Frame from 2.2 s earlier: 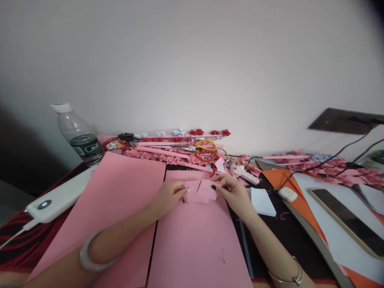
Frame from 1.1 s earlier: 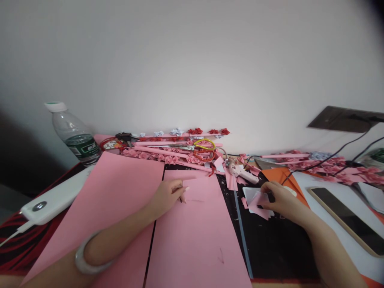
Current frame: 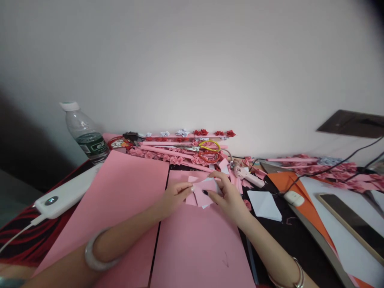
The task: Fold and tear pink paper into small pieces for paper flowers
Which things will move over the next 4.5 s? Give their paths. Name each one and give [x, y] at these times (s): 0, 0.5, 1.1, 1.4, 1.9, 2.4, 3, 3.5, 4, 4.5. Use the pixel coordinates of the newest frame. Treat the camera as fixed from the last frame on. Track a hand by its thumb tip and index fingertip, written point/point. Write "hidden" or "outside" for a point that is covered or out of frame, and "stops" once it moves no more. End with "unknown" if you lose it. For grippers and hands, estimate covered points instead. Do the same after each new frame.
small folded pink and white paper pieces: [205, 193] [204, 195] [206, 195] [207, 192] [208, 192] [206, 200] [205, 198] [205, 196] [210, 192] [212, 201]
stack of small pink paper squares: [192, 193] [192, 197] [192, 197] [191, 195] [191, 195] [194, 201] [197, 210] [198, 208] [190, 184] [189, 180]
left hand: [195, 188]/[197, 195] [196, 190]/[197, 198] [195, 188]/[197, 194] [193, 186]/[195, 192] [191, 186]/[195, 191] [198, 194]/[199, 202] [197, 190]/[194, 202] [197, 190]/[193, 202] [184, 180]/[184, 186] [184, 179]/[184, 164]
right hand: [210, 191]/[208, 180] [213, 193]/[211, 185] [215, 189]/[222, 191] [219, 187]/[226, 189] [222, 185]/[227, 187] [215, 191]/[218, 192] [210, 190]/[210, 182] [209, 192]/[209, 197] [219, 193]/[213, 192] [217, 197]/[216, 199]

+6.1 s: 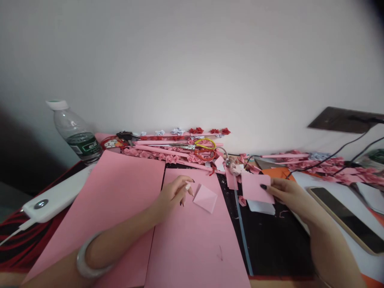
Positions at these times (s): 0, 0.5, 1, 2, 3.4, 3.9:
small folded pink and white paper pieces: [205, 198] [205, 198] [205, 198] [205, 198] [198, 186] [196, 188]
stack of small pink paper squares: [256, 187] [257, 200] [261, 185] [184, 175] [188, 185] [190, 185]
left hand: [188, 185]/[193, 183] [188, 186]/[193, 184] [189, 187]/[193, 182] [182, 178]/[183, 176] [190, 184]/[192, 189] [192, 187]/[193, 192]
right hand: [263, 187]/[264, 190] [261, 202]/[267, 197] [260, 184]/[257, 179] [196, 180]/[188, 174] [204, 186]/[210, 192] [200, 187]/[208, 182]

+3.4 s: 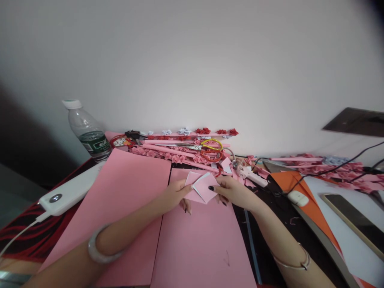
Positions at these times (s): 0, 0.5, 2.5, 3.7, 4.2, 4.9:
stack of small pink paper squares: [194, 186] [196, 186] [277, 204] stops
large pink paper sheet: [121, 206] [121, 206] [116, 216] [108, 213] stops
left hand: [197, 185]/[198, 190] [198, 188]/[199, 193] [135, 176]/[130, 152] [110, 161]/[112, 155] [115, 164]/[120, 152] [115, 166]/[119, 157]
right hand: [211, 188]/[217, 194] [206, 188]/[215, 184] [271, 188]/[281, 187] [278, 180]/[278, 179] [276, 182]/[276, 182] [273, 181]/[273, 181]

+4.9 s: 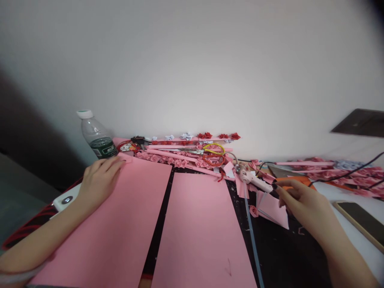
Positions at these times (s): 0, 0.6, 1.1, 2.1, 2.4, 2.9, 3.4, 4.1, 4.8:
large pink paper sheet: [113, 218] [110, 207] [149, 198] [206, 200] [204, 195] [203, 213] [201, 232] [201, 200] [198, 216]
left hand: [120, 170]/[124, 162] [109, 155]/[105, 155] [133, 150]/[129, 154] [184, 179]/[188, 176] [180, 176]/[183, 173] [169, 169]/[172, 157] [167, 177]/[171, 170] [169, 186]/[173, 184] [182, 191]/[188, 190]
right hand: [275, 187]/[276, 186] [277, 188]/[277, 186] [248, 182]/[241, 177] [232, 186]/[222, 181] [230, 193]/[222, 185] [231, 203]/[219, 195] [233, 218]/[221, 211] [254, 181]/[225, 186] [199, 226]/[191, 199]

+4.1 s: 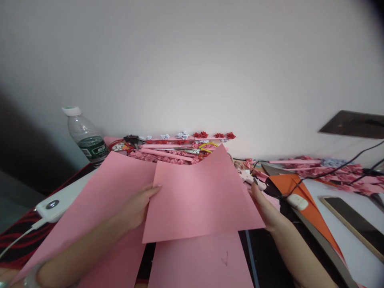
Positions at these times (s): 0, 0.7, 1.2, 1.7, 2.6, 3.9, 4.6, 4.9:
large pink paper sheet: [198, 200] [195, 216] [190, 215] [192, 204] [205, 183] [204, 191] stops
left hand: [165, 186]/[169, 184] [178, 192]/[185, 190] [179, 193]/[183, 190] [177, 189]/[182, 186] [194, 187]/[198, 181] [189, 167]/[194, 152] [189, 169]/[195, 158] [189, 168]/[194, 159]
right hand: [250, 179]/[222, 185] [196, 226]/[188, 199] [191, 221]/[185, 196] [208, 191]/[219, 165] [212, 188]/[217, 174] [223, 168]/[232, 143] [222, 176]/[236, 148] [217, 182]/[222, 164]

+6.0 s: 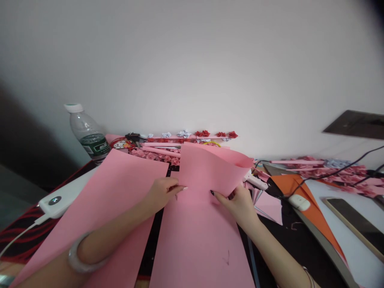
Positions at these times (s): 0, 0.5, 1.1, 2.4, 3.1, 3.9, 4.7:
large pink paper sheet: [208, 174] [206, 177] [207, 176] [216, 186] [209, 197] [208, 201] [207, 209]
left hand: [185, 187]/[176, 195] [184, 190]/[178, 201] [185, 191]/[181, 203] [191, 204]/[179, 216] [189, 166]/[182, 180] [190, 165]/[180, 181] [196, 167]/[191, 178]
right hand: [215, 191]/[224, 192] [215, 194]/[220, 190] [216, 192]/[222, 192] [224, 174]/[224, 166] [217, 182]/[218, 174] [224, 176]/[226, 158] [203, 156]/[193, 159]

